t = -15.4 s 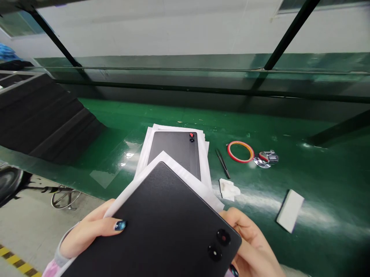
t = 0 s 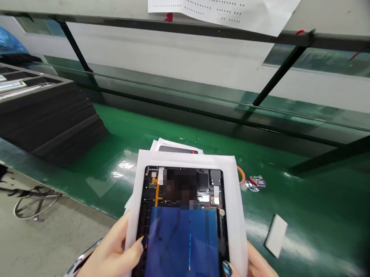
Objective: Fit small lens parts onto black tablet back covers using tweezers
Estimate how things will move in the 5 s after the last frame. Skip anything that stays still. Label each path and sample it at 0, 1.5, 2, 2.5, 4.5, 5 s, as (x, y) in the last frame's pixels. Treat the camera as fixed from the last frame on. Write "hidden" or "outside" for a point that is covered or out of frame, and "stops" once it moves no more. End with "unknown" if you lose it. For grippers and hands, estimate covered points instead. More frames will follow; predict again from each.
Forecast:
black tablet back cover with white foam sheet: (182, 223) (340, 271) (319, 239) stops
black tablet back cover with white foam sheet: (175, 150) (175, 150) (175, 150) (181, 183) (153, 229) (158, 232)
small lens film with red tab: (195, 152) (195, 152) (195, 152) (195, 152) hidden (211, 220)

